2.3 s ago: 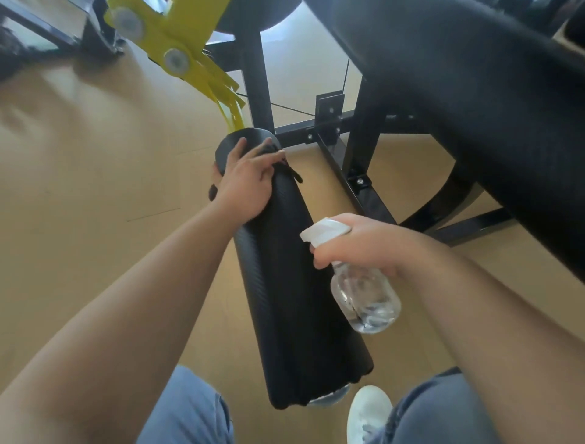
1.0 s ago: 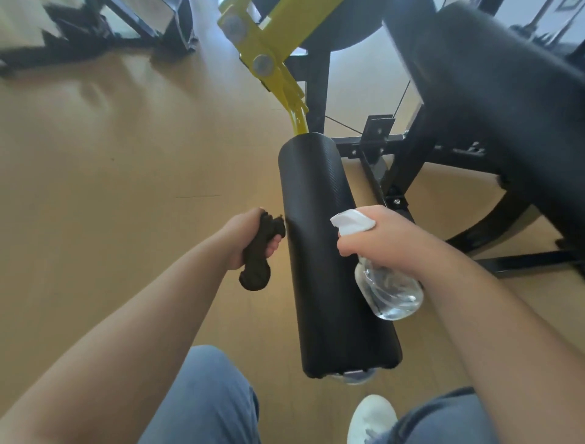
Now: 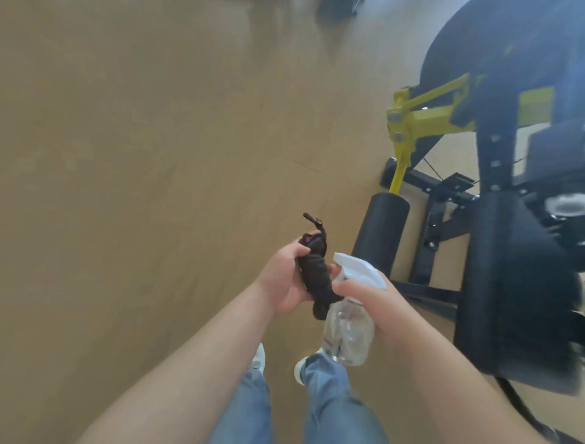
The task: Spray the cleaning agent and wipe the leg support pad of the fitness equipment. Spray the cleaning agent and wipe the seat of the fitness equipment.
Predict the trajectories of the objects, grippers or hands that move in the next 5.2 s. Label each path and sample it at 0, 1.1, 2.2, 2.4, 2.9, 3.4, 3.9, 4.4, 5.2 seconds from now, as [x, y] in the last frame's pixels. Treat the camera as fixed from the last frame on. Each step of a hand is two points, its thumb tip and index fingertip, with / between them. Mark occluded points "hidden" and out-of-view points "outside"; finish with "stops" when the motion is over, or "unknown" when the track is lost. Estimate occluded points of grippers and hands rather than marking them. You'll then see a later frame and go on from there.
clear spray bottle with white nozzle: [351, 316] outside outside outside outside outside outside outside outside
dark gray and maroon cleaning cloth: [315, 270] outside outside outside outside outside outside outside outside
left hand: [312, 253]/[326, 241] outside outside outside outside outside outside outside outside
right hand: [332, 289]/[330, 275] outside outside outside outside outside outside outside outside

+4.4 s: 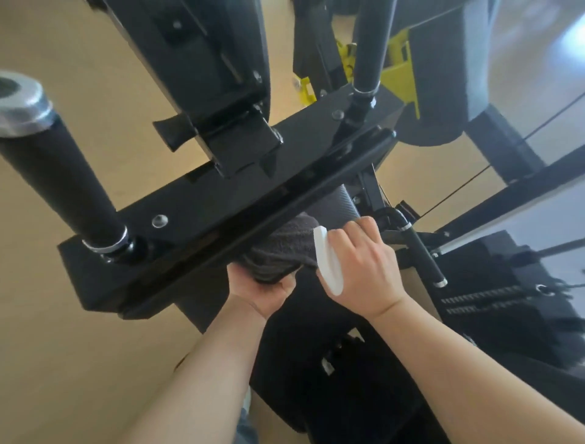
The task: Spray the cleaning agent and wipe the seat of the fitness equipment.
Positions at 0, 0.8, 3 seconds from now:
clear spray bottle with white nozzle: [331, 267] [387, 230] [329, 279]
dark gray and maroon cleaning cloth: [279, 249] [395, 162] [289, 217]
left hand: [255, 229]/[281, 221] [388, 162]/[371, 151] [251, 211]/[300, 204]
right hand: [324, 266]/[336, 250] [373, 228]/[391, 211] [313, 281]/[323, 261]

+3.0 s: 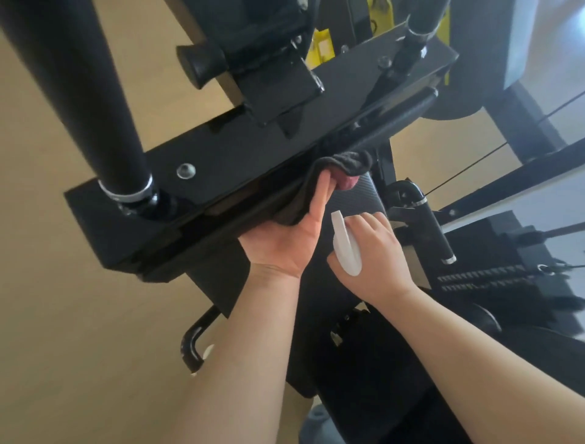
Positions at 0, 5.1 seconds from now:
clear spray bottle with white nozzle: [348, 252] [261, 261]
dark gray and maroon cleaning cloth: [311, 183] [100, 262]
left hand: [270, 174]/[323, 170] [108, 236]/[155, 201]
right hand: [332, 253]/[342, 233] [238, 255]/[238, 238]

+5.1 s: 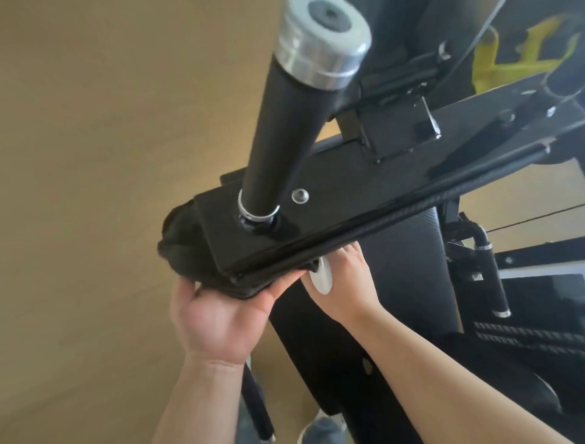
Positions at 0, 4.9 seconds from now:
clear spray bottle with white nozzle: [323, 278] [398, 285]
dark gray and maroon cleaning cloth: [201, 256] [431, 213]
left hand: [214, 236]/[251, 209] [364, 186]/[414, 180]
right hand: [301, 268]/[304, 251] [382, 268]/[394, 253]

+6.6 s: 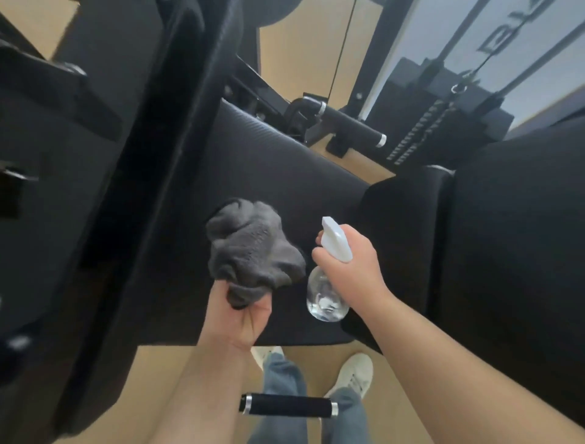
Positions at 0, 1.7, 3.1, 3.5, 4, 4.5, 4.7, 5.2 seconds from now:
clear spray bottle with white nozzle: [330, 275] [343, 268] [366, 205] [368, 206] [359, 214] [360, 209] stops
dark gray and maroon cleaning cloth: [251, 250] [233, 255] [331, 173] [317, 174] [276, 180] [315, 115] [334, 117] [328, 172]
left hand: [243, 268]/[254, 243] [268, 271]/[266, 279] [361, 195]/[374, 174] [354, 203]/[360, 163] [327, 188]/[304, 150] [353, 123]/[356, 106] [368, 137]/[379, 124] [336, 234]/[344, 220]
right hand: [315, 250]/[319, 244] [339, 233]/[342, 239] [367, 171]/[375, 170] [368, 171]/[371, 174] [358, 181]/[363, 184] [357, 176]/[365, 183] [357, 173]/[366, 179] [353, 175]/[357, 174]

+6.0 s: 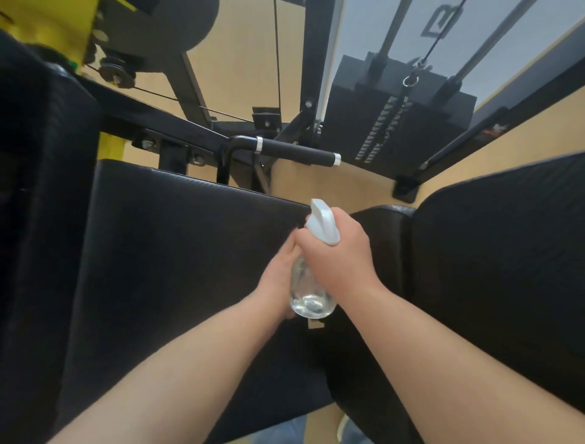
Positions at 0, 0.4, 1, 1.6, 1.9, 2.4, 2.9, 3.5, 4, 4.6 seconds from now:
clear spray bottle with white nozzle: [314, 270] [312, 274] [302, 386] outside outside outside outside outside outside [279, 362]
dark gray and maroon cleaning cloth: hidden hidden [306, 412] [256, 323] [279, 322] [314, 321] [331, 393] [298, 355] [271, 323] [292, 223]
right hand: [301, 227]/[309, 228] [297, 228]/[302, 213] [280, 343]/[291, 341] outside outside [313, 442]/[322, 431] outside outside outside [269, 325]/[285, 335]

